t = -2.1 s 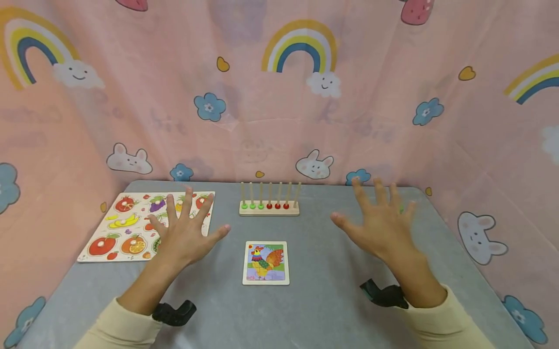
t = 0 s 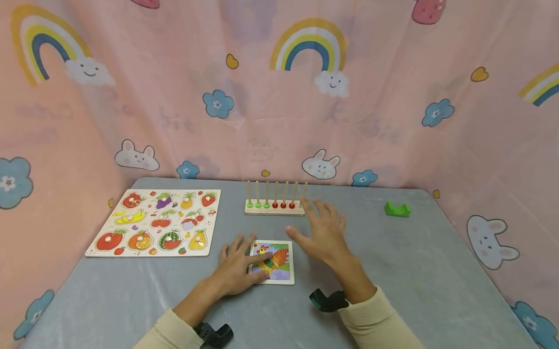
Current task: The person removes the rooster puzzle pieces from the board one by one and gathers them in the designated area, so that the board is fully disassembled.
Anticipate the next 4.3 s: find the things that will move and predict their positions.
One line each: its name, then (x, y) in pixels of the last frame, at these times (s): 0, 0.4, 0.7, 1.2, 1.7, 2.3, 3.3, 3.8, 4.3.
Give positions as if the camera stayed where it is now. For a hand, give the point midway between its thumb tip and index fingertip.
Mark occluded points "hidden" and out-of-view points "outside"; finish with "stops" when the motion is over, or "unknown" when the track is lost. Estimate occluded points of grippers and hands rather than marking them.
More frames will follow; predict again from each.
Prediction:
rooster head puzzle piece: (260, 249) (260, 249) (260, 249) (260, 249) (260, 248) (261, 246) (261, 245) (264, 240) (280, 229)
right hand: (302, 212) (291, 215) (280, 220) (268, 235) (267, 247) (267, 247) (268, 242) (270, 239) (289, 230)

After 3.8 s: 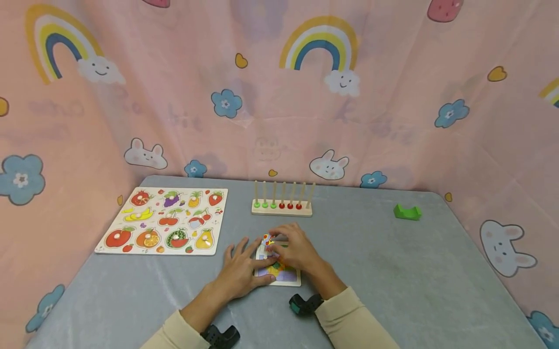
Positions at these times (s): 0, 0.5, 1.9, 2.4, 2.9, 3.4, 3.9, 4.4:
rooster head puzzle piece: (271, 241) (288, 231) (348, 225) (347, 235) stops
right hand: (277, 240) (296, 232) (359, 225) (357, 232) (358, 235) (361, 224) (352, 213) (322, 213)

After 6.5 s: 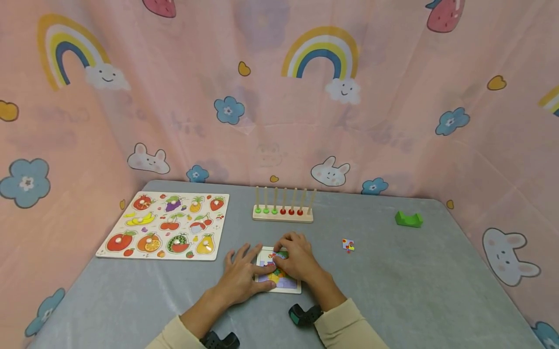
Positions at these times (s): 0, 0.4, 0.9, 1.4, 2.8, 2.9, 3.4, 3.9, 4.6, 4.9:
light blue puzzle piece: (279, 255) (280, 255) (279, 255) (279, 254) (302, 240) (305, 239) (325, 235) (348, 234) (373, 237) (372, 242)
right hand: (282, 254) (282, 254) (283, 253) (283, 254) (309, 240) (312, 239) (332, 235) (355, 234) (378, 237) (378, 241)

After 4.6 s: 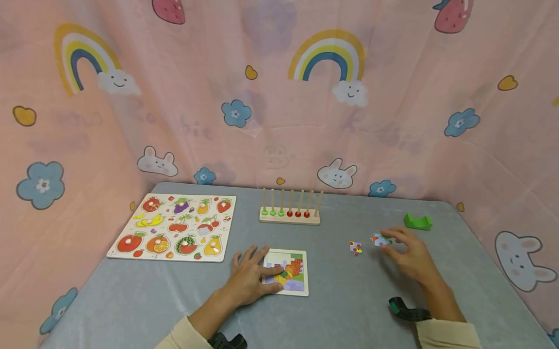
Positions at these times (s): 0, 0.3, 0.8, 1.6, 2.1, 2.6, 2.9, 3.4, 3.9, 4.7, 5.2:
light blue puzzle piece: (381, 239) (380, 245) (378, 248) stops
right hand: (386, 240) (386, 244) (384, 247) (390, 237) (386, 229) (367, 226) (351, 226) (325, 230) (307, 240) (300, 255) (300, 259)

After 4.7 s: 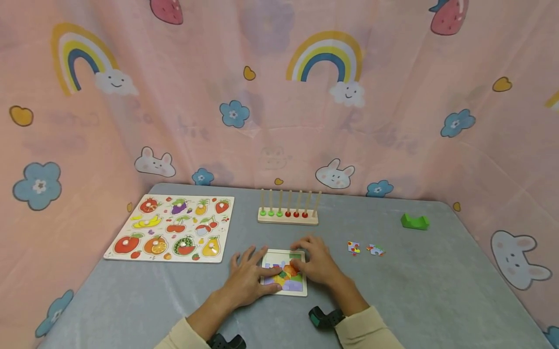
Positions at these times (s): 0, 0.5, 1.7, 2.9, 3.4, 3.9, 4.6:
orange and green rooster tail puzzle piece: (296, 259) (296, 260) (296, 259) (325, 241) (347, 236) (370, 235) (394, 242)
right hand: (299, 255) (298, 259) (303, 256) (334, 238) (356, 234) (378, 233) (400, 238)

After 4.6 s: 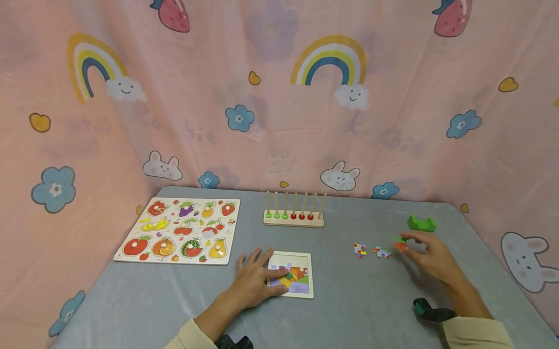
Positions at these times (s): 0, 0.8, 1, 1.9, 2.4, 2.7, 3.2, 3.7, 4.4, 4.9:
orange and green rooster tail puzzle piece: (400, 244) (407, 255) stops
right hand: (407, 240) (415, 252) (417, 249) (387, 237) (368, 238) (357, 237) (333, 239) (310, 243) (292, 254) (290, 262)

